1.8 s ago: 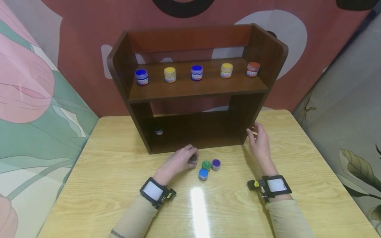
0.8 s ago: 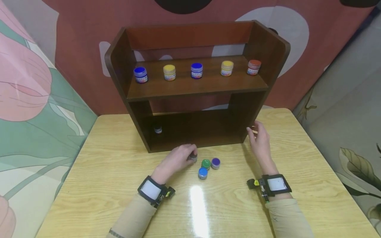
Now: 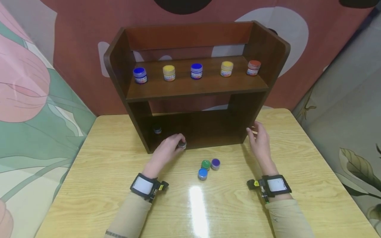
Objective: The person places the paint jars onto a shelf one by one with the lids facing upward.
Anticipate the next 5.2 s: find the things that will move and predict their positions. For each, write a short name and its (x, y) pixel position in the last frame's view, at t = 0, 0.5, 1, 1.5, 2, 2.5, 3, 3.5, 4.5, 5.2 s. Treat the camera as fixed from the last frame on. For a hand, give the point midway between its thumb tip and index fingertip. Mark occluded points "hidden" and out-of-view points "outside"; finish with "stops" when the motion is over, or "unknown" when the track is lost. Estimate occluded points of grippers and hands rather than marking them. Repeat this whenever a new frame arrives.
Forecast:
small paint jar with dark lid: (182, 143) (176, 135) (175, 130) (175, 128) stops
left hand: (186, 146) (179, 135) (179, 129) (178, 127) (177, 126) (177, 127) (177, 127) (176, 128) (206, 172) (207, 173)

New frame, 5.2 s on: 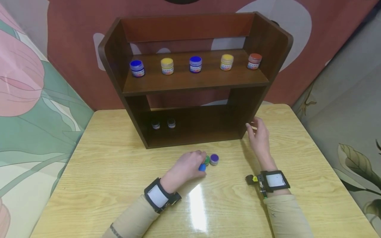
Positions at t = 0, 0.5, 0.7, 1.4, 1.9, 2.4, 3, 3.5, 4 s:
small paint jar with light blue lid: (202, 169) (199, 163) (198, 160) (189, 147) (186, 141) (188, 132) (189, 128) (190, 126) (192, 124)
left hand: (206, 169) (202, 164) (202, 162) (193, 148) (191, 141) (192, 132) (194, 127) (194, 126) (195, 124)

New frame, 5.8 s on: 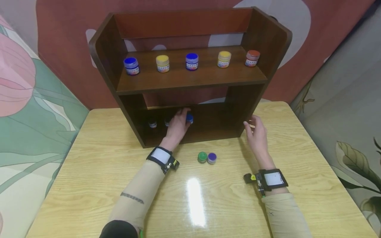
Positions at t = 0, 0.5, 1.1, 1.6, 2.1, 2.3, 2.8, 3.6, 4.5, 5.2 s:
small paint jar with green lid: (202, 157) (202, 157) (202, 157) (203, 157) (201, 156) (201, 155) (201, 153) (200, 151) (200, 149) (200, 142)
left hand: (192, 116) (198, 130) (207, 155) (207, 159) (204, 158) (204, 156) (206, 153) (205, 150) (204, 150) (204, 143)

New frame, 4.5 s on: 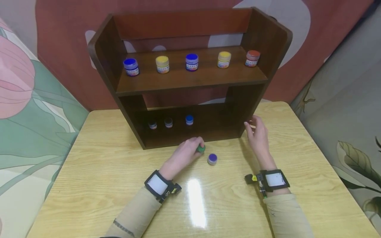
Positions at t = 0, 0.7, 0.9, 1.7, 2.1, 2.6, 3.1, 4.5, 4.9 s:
small paint jar with green lid: (200, 149) (200, 143) (199, 141) (202, 134) (208, 129) (211, 124) (211, 120) stops
left hand: (204, 150) (204, 144) (203, 143) (206, 135) (212, 129) (214, 124) (214, 120) (214, 119) (210, 115)

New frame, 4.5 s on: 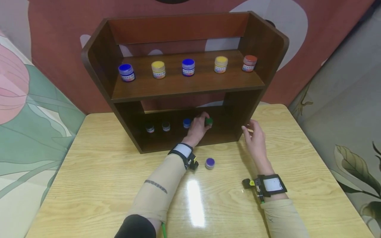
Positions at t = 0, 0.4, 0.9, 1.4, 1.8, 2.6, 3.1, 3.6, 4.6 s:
small paint jar with purple lid: (210, 163) (210, 163) (210, 163) (210, 163) (210, 163) (210, 163) (210, 155) (212, 143) (218, 132)
left hand: (211, 122) (207, 118) (200, 123) (208, 146) (213, 163) (214, 166) (214, 158) (216, 144) (222, 132)

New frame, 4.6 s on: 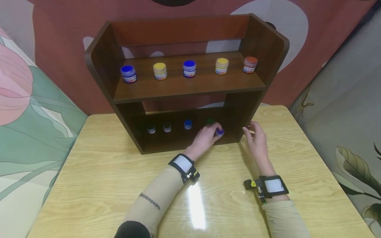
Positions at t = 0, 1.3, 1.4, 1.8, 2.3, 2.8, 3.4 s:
small paint jar with purple lid: (219, 133) (226, 126) (225, 125) (227, 123) (227, 121) stops
left hand: (223, 133) (224, 126) (224, 125) (225, 123) stops

